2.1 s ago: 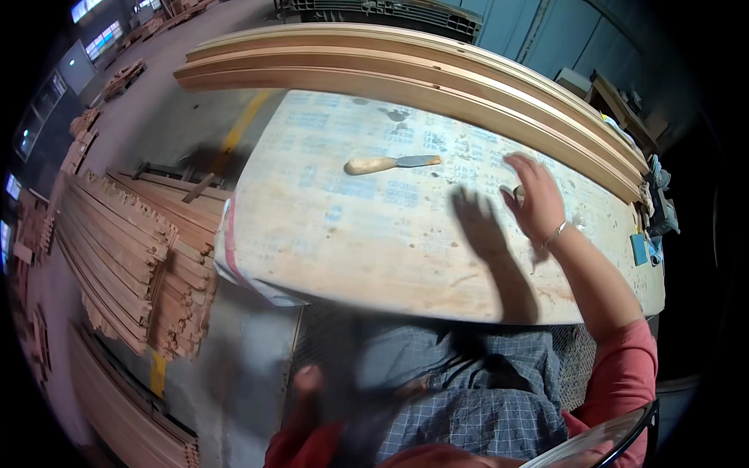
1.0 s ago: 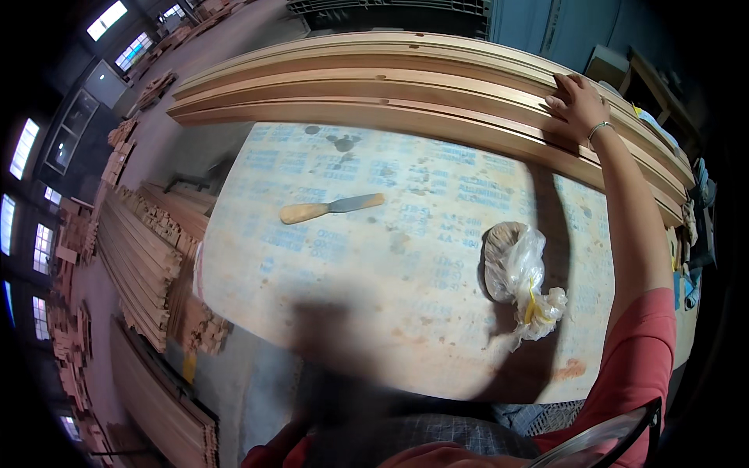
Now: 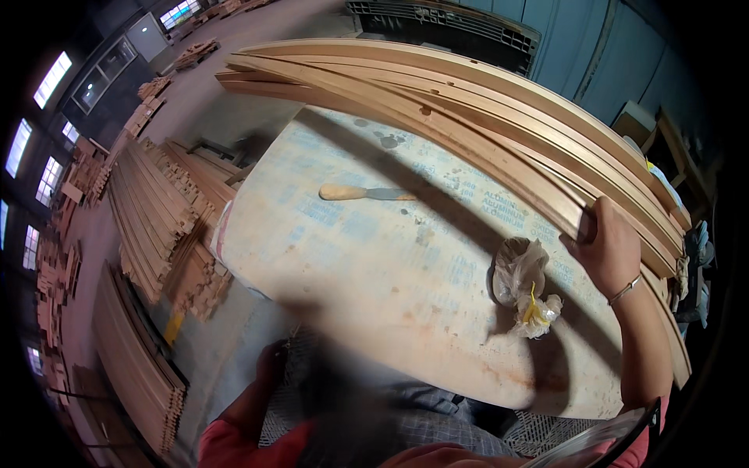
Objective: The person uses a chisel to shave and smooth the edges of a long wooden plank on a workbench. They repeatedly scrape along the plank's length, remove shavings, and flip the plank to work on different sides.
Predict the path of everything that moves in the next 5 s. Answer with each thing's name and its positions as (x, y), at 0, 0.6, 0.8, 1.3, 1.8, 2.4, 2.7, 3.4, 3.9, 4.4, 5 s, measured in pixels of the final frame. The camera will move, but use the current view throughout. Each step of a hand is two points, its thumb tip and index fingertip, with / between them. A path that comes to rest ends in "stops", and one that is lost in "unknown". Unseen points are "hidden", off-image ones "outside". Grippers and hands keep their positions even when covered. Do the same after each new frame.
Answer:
long grooved wooden plank: (426, 118) (395, 325) (423, 330) (427, 319) (477, 328) (484, 339) (477, 350) (405, 328) (380, 327) (358, 318) (352, 314)
wooden-handled scraper knife: (366, 193) (366, 193) (366, 193) (366, 193) (366, 193) (366, 193) (366, 193) (324, 255) (228, 300) (213, 253) (209, 258)
left hand: (283, 352)/(283, 343) (301, 343)/(297, 319) (316, 334)/(301, 298) (358, 278)/(337, 225) (347, 293)/(366, 257) (374, 319)/(403, 296) (358, 229)/(365, 204) (328, 272)/(324, 244) (227, 311)/(223, 289) (216, 265)/(207, 242) (206, 276)/(204, 253)
right hand: (573, 240)/(595, 222) (523, 420)/(551, 395) (543, 408)/(561, 382) (553, 401)/(566, 373) (527, 372)/(549, 358) (532, 378)/(558, 359) (582, 392)/(602, 375) (478, 370)/(493, 339) (528, 387)/(540, 369) (483, 377)/(495, 350) (487, 376)/(500, 352)

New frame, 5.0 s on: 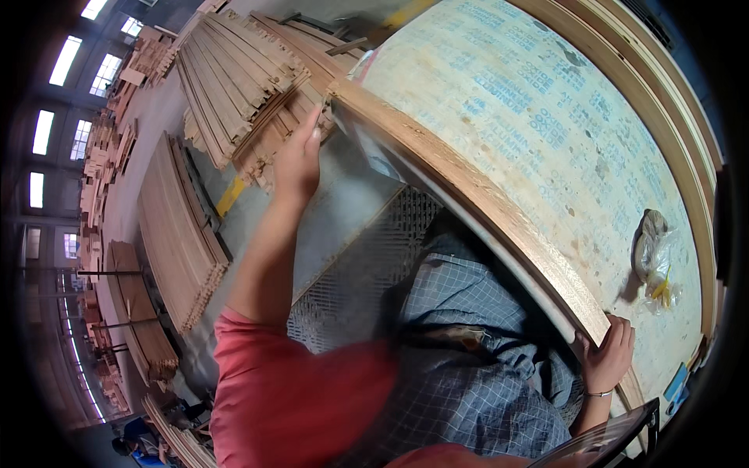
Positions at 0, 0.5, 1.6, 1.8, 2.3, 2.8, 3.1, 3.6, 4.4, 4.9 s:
long grooved wooden plank: (509, 222) (511, 224) (511, 224) (511, 223) (515, 226) (517, 232) (519, 231) (520, 234) (530, 244) (533, 244)
wooden-handled scraper knife: (324, 112) (328, 116) (371, 146) (365, 103) (332, 117) (424, 167) (402, 141) (363, 144) (453, 204) (443, 189)
left hand: (316, 134)/(319, 105) (320, 123)/(331, 101) (360, 158)/(375, 125) (360, 125)/(364, 90) (333, 131)/(338, 103) (406, 195)/(418, 160) (394, 166)/(407, 129) (364, 170)/(369, 134) (421, 219)/(438, 182) (420, 203)/(436, 168)

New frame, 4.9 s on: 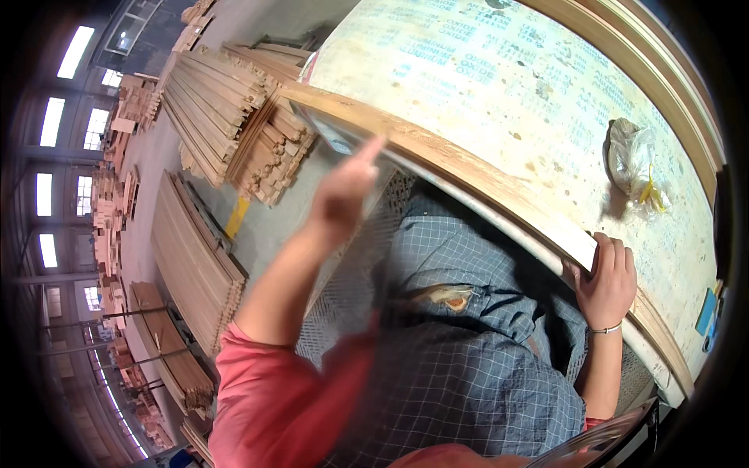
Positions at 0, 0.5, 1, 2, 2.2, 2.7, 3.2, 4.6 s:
long grooved wooden plank: (494, 183) (500, 189) (518, 205) (529, 215) stops
wooden-handled scraper knife: (380, 146) (440, 186) (409, 182) (441, 166) (479, 191) (446, 232) (433, 255) (488, 253)
plastic bag of wood putty: (637, 166) (637, 166) (637, 166) (637, 166) (637, 166) (637, 166) (649, 149) (538, 266)
left hand: (364, 163)/(372, 131) (415, 198)/(427, 167) (398, 211)/(403, 172) (427, 193)/(435, 156) (453, 212)/(474, 177) (435, 221)/(459, 212) (432, 239)/(451, 213) (487, 257)/(501, 197)
right hand: (579, 268)/(601, 234) (578, 266)/(600, 233) (610, 311)/(643, 270) (529, 236)/(555, 227) (528, 239)/(557, 223) (609, 179)/(633, 139) (660, 158)/(659, 141) (512, 321)/(541, 224)

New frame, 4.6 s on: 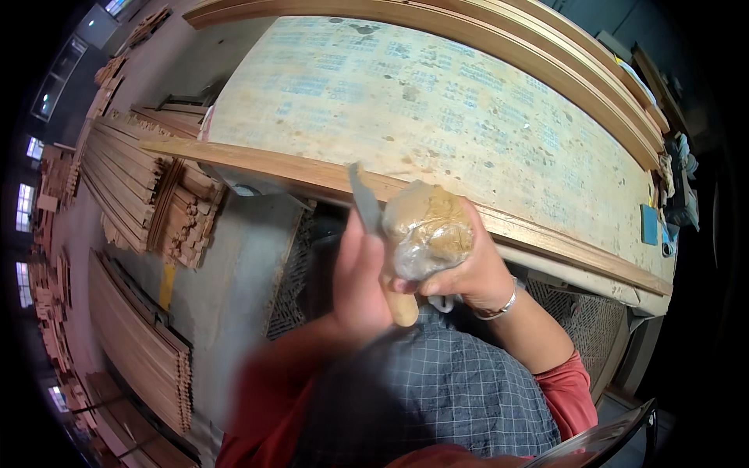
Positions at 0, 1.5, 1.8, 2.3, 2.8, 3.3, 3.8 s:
long grooved wooden plank: (380, 190) (380, 190) (380, 190) (380, 190) (380, 190) (417, 205) (431, 212)
wooden-handled scraper knife: (377, 234) (412, 278) (394, 286) (399, 282) (356, 263) (298, 179) (394, 194)
plastic bag of wood putty: (427, 232) (458, 243) (446, 245) (440, 249) (555, 123) (521, 140) (521, 140)
left hand: (371, 233)/(379, 188) (407, 286)/(419, 247) (376, 289)/(408, 262) (389, 287)/(409, 262) (331, 253)/(368, 269) (299, 195)/(298, 166) (377, 229)/(378, 195)
right hand: (417, 283)/(421, 199) (443, 241)/(466, 216) (448, 242)/(461, 210) (455, 248)/(454, 216) (541, 135)/(560, 97) (555, 265)/(575, 238) (555, 263)/(573, 241)

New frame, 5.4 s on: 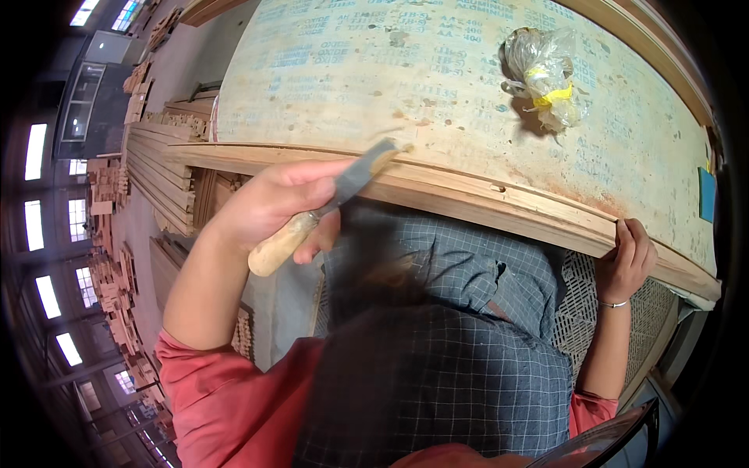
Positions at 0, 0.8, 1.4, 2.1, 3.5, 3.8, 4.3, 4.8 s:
long grooved wooden plank: (486, 199) (428, 167) (435, 168) (438, 169) (462, 175) (454, 163) (427, 161) (402, 180)
wooden-handled scraper knife: (328, 205) (302, 154) (338, 143) (350, 174) (376, 165) (342, 160) (326, 170) (317, 163)
left hand: (331, 184)/(363, 175) (298, 189)/(298, 155) (332, 177)/(329, 145) (336, 208)/(340, 170) (368, 202)/(370, 163) (344, 185)/(335, 149) (323, 205)/(318, 171) (316, 187)/(306, 157)
right hand: (623, 229)/(623, 217) (530, 212)/(552, 183) (526, 212)/(551, 183) (524, 209)/(550, 183) (524, 210)/(548, 190) (455, 184)/(479, 163) (542, 210)/(570, 174) (543, 238)/(571, 208)

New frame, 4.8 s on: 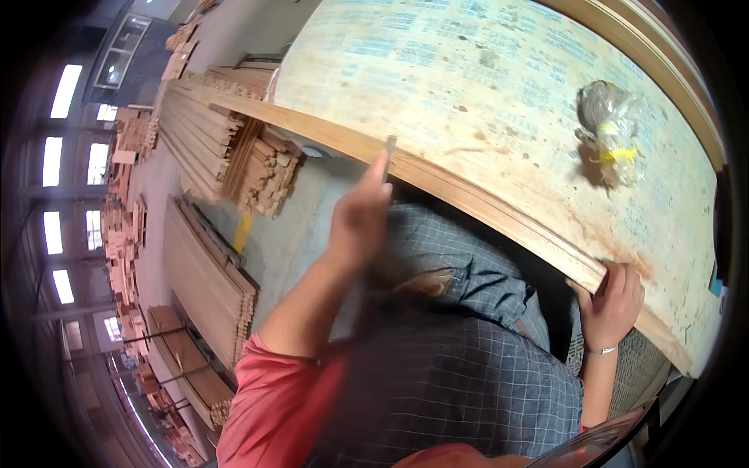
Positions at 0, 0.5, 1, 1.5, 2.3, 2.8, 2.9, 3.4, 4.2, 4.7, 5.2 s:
long grooved wooden plank: (474, 201) (474, 180) (495, 177) (499, 178) (509, 184) (508, 186) (513, 187) (519, 189) (530, 198) stops
wooden-handled scraper knife: (387, 161) (394, 131) (446, 151) (428, 122) (362, 161) (469, 172) (437, 145) (348, 160) (443, 142) (411, 162) (477, 146)
left hand: (382, 186)/(377, 153) (385, 156)/(388, 123) (421, 174)/(432, 143) (419, 151)/(419, 122) (371, 157)/(373, 128) (443, 188)/(454, 154) (423, 172)/(431, 134) (368, 152)/(370, 125) (439, 170)/(441, 135) (422, 172)/(422, 140) (461, 181)/(473, 137)
right hand: (579, 282)/(609, 261) (572, 282)/(604, 266) (558, 240)/(593, 228) (556, 237)/(594, 228) (554, 234)/(593, 234) stops

